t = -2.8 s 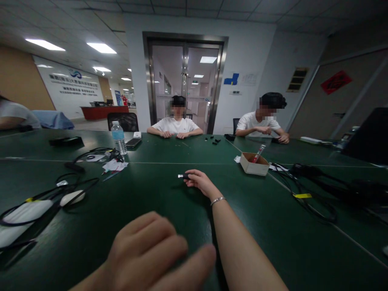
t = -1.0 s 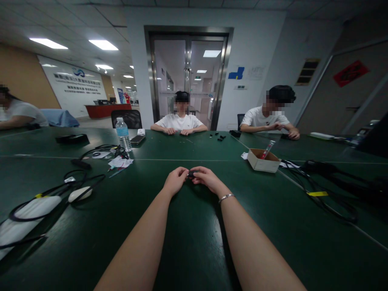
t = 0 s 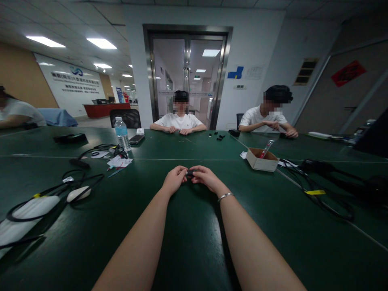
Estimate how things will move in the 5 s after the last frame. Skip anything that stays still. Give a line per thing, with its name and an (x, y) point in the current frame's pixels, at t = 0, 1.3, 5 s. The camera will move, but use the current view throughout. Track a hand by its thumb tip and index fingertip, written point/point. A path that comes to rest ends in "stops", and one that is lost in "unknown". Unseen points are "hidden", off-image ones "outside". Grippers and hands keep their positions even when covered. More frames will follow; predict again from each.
left hand: (187, 170)/(188, 171) (186, 168)/(185, 170) (193, 177)/(192, 175)

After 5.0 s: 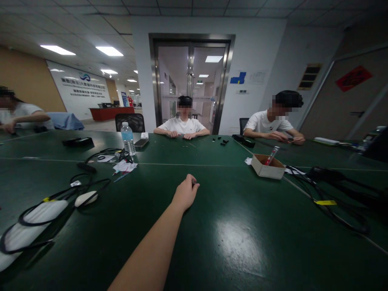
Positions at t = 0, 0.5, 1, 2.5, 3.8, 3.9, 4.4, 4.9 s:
left hand: (199, 184)/(197, 182) (198, 184)/(196, 183) (199, 185)/(197, 183) (188, 172)/(186, 172) (193, 174)/(191, 174) (192, 174)/(191, 175) (191, 172)/(190, 179) (190, 171)/(189, 185)

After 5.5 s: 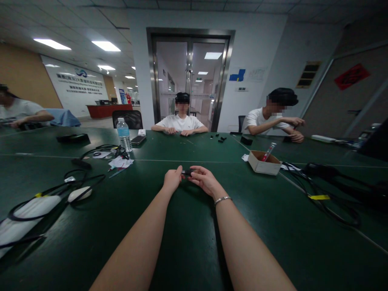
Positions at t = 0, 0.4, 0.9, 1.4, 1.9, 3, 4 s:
left hand: (181, 166)/(183, 179) (182, 165)/(183, 179) (185, 169)/(185, 173) (185, 167)/(185, 169) (186, 169)/(185, 169) (186, 169)/(186, 168) (187, 171)/(189, 169)

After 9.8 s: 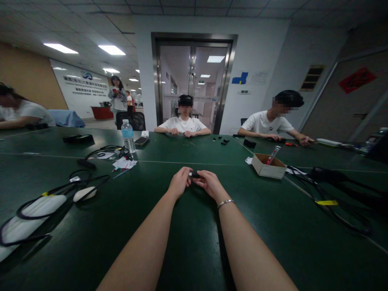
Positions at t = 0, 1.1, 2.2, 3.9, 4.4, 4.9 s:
small black USB device: (195, 175) (196, 175) (191, 171) (277, 231) (199, 178) (199, 178)
right hand: (196, 172)/(198, 173) (197, 171)/(198, 172) (191, 176)/(196, 170) (274, 240)/(267, 231) (195, 186)/(195, 180) (194, 183)/(194, 178)

